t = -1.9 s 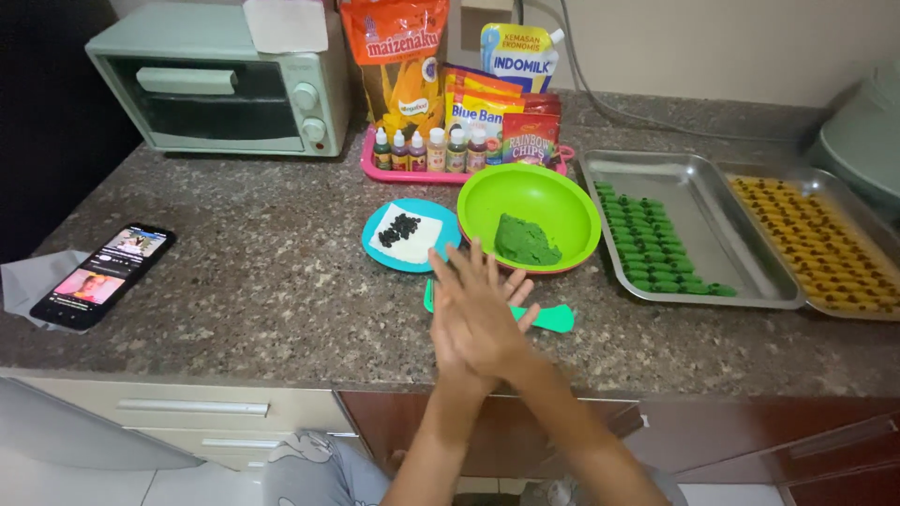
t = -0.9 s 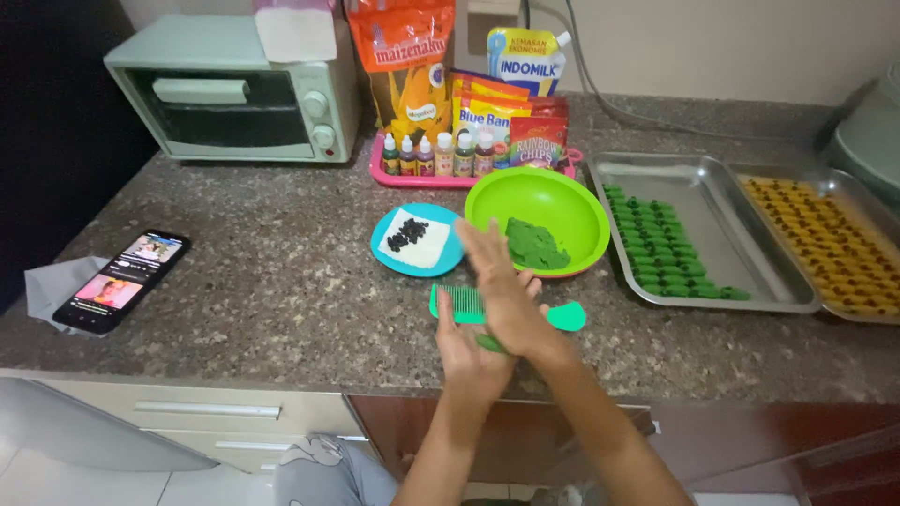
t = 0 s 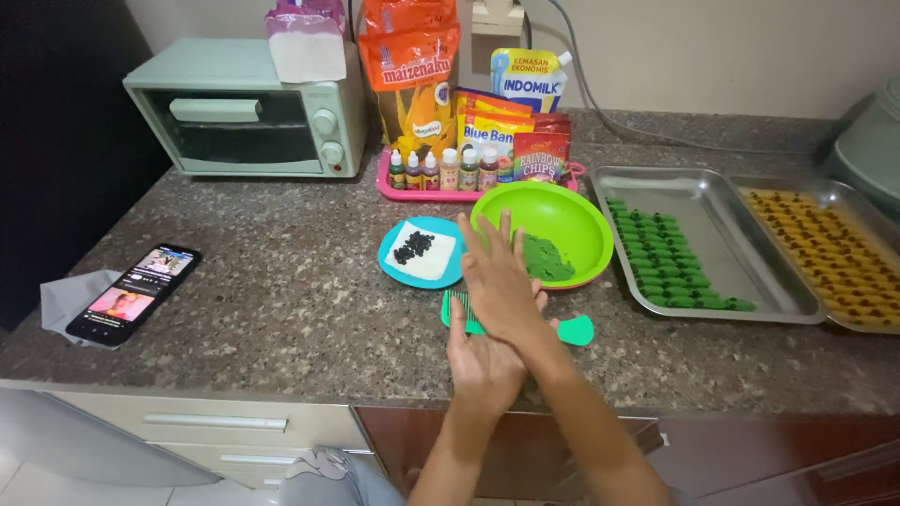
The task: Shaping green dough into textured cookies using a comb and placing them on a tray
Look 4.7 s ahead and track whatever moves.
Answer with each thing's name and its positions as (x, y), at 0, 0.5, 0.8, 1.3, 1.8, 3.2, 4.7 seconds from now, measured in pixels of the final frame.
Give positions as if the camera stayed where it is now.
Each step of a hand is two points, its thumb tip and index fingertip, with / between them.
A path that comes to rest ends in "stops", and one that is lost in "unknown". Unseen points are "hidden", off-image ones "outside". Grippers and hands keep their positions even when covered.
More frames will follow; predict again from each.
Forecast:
green plastic comb: (515, 322) (520, 323) (521, 325) (520, 324) (521, 324) (414, 316) (409, 319)
small green dough piece: hidden hidden hidden (517, 303) (516, 304) (403, 304) (394, 307)
left hand: (455, 295)/(501, 267) (458, 288)/(510, 263) (464, 293)/(513, 269) (468, 294)/(522, 276) (470, 299)/(520, 279) (379, 290)/(417, 276) (379, 295)/(407, 282)
right hand: (469, 254)/(463, 213) (475, 265)/(473, 226) (487, 242)/(484, 210) (534, 230)/(514, 206) (510, 307)/(508, 292) (443, 265)/(434, 255) (389, 303)/(390, 299)

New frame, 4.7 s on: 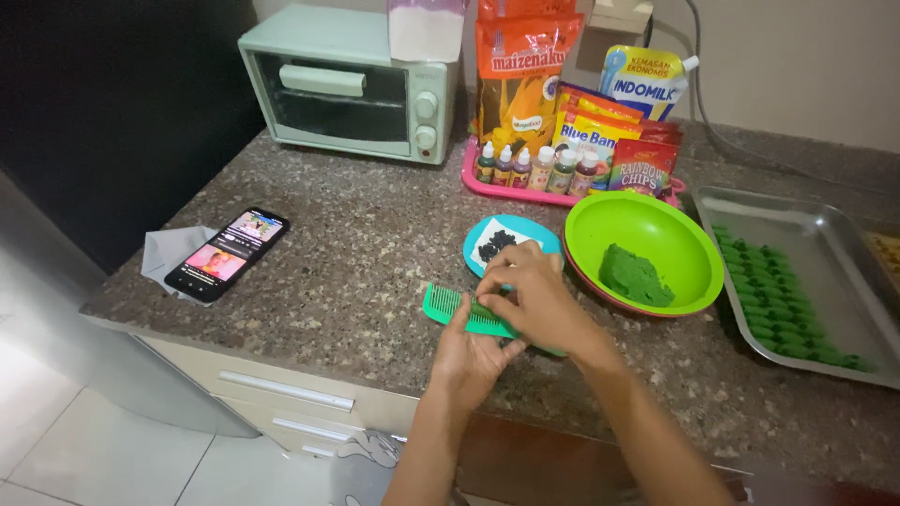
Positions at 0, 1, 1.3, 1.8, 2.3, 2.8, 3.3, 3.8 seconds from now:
left hand: (465, 292)/(494, 283) (460, 291)/(500, 282) (459, 290)/(500, 283) (459, 290)/(501, 282) (462, 293)/(501, 284) (463, 300)/(491, 300) (462, 301)/(495, 305) (463, 295)/(504, 288)
right hand: (482, 304)/(483, 301) (523, 247)/(515, 250) (518, 243)/(499, 239) (531, 247)/(520, 248) (522, 239)/(527, 242) (473, 304)/(479, 308) (469, 313)/(475, 312) (480, 308)/(476, 295)

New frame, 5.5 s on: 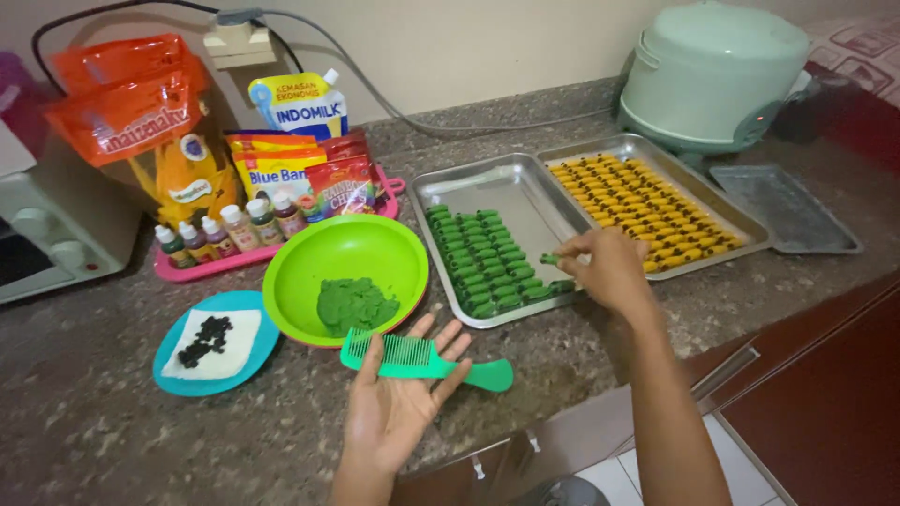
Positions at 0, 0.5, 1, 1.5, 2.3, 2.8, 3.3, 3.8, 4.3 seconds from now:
green plastic comb: (426, 364) (425, 357) (424, 356) (423, 359) (322, 399) (301, 393) (313, 391) stops
small green dough piece: (553, 259) (559, 273) stops
left hand: (380, 333)/(435, 315) (379, 325)/(434, 312) (379, 327)/(431, 313) (378, 328)/(431, 315) (266, 374)/(325, 353) (241, 374)/(303, 343) (254, 371)/(313, 343) (259, 373)/(304, 351) (265, 374)/(302, 349)
right hand: (557, 263)/(555, 257) (571, 267)/(559, 267) (573, 269)/(553, 267) (571, 254)/(565, 247) (336, 299)/(342, 281) (338, 303)/(352, 283) (354, 276)/(356, 277) (297, 347)/(293, 342) (297, 448)/(268, 447)

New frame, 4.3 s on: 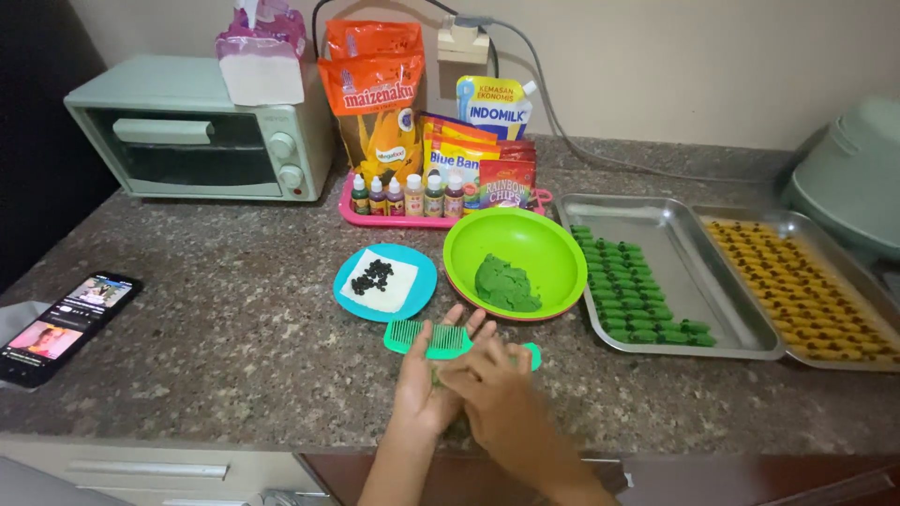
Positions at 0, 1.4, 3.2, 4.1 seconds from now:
green plastic comb: (461, 347) (459, 345) (448, 358) (404, 360)
left hand: (428, 320)/(459, 310) (431, 317)/(462, 304) (401, 329)/(442, 315) (343, 333)/(392, 310)
right hand: (460, 387)/(437, 377) (500, 300)/(488, 298) (415, 400)/(384, 338) (385, 315)/(365, 270)

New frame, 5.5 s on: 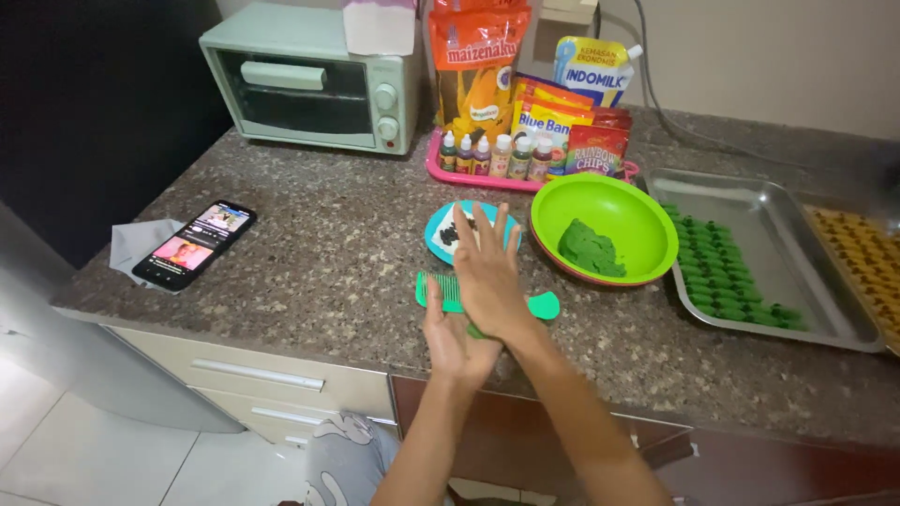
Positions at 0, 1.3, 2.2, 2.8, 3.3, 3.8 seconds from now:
small green dough piece: (475, 330) (481, 331) (468, 302) (470, 290) (472, 281) (477, 281)
left hand: (425, 273)/(475, 252) (419, 281)/(470, 252) (420, 282)/(473, 255) (433, 275)/(482, 255) (450, 274)/(490, 251) (453, 278)/(490, 258)
right hand: (461, 254)/(457, 207) (475, 255)/(472, 210) (467, 309)/(463, 290) (461, 236)/(456, 213) (481, 210)/(468, 195) (472, 291)/(474, 273)

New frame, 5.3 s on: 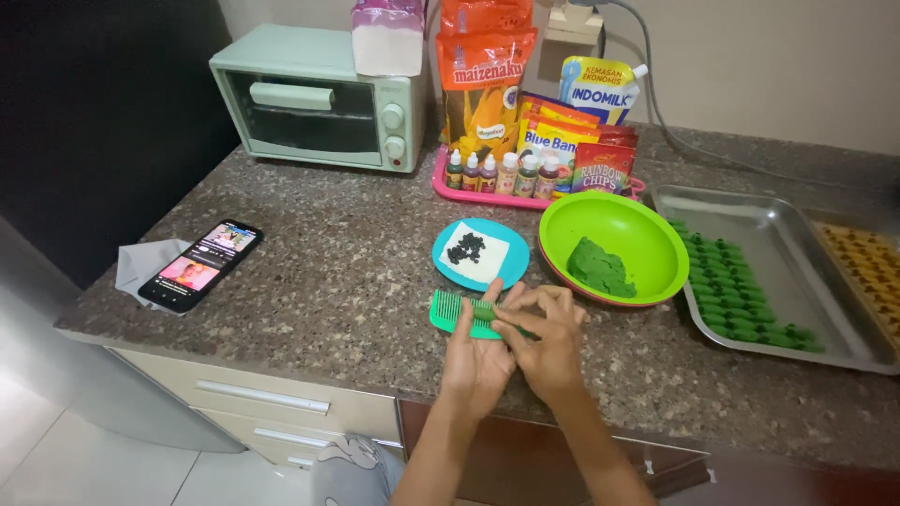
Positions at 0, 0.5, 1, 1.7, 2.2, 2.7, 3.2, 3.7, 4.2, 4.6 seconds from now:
green plastic comb: (499, 323) (463, 313) (463, 313) (463, 315) (465, 315) (464, 316) stops
small green dough piece: (485, 309) (448, 298) stops
left hand: (466, 299)/(502, 279) (426, 282)/(463, 272) (428, 284)/(466, 272) (432, 284)/(465, 273) (432, 285)/(469, 276) (429, 289)/(467, 277) (429, 289)/(467, 277) (428, 294)/(467, 284) (430, 294)/(467, 292) (417, 288)/(460, 282)
right hand: (494, 323)/(495, 307) (494, 253)/(490, 250) (490, 252)/(487, 256) (445, 286)/(445, 292) (450, 285)/(442, 291) (490, 252)/(484, 252) (480, 256)/(477, 257) (437, 305)/(439, 303) (432, 310)/(433, 295) (442, 310)/(438, 291)

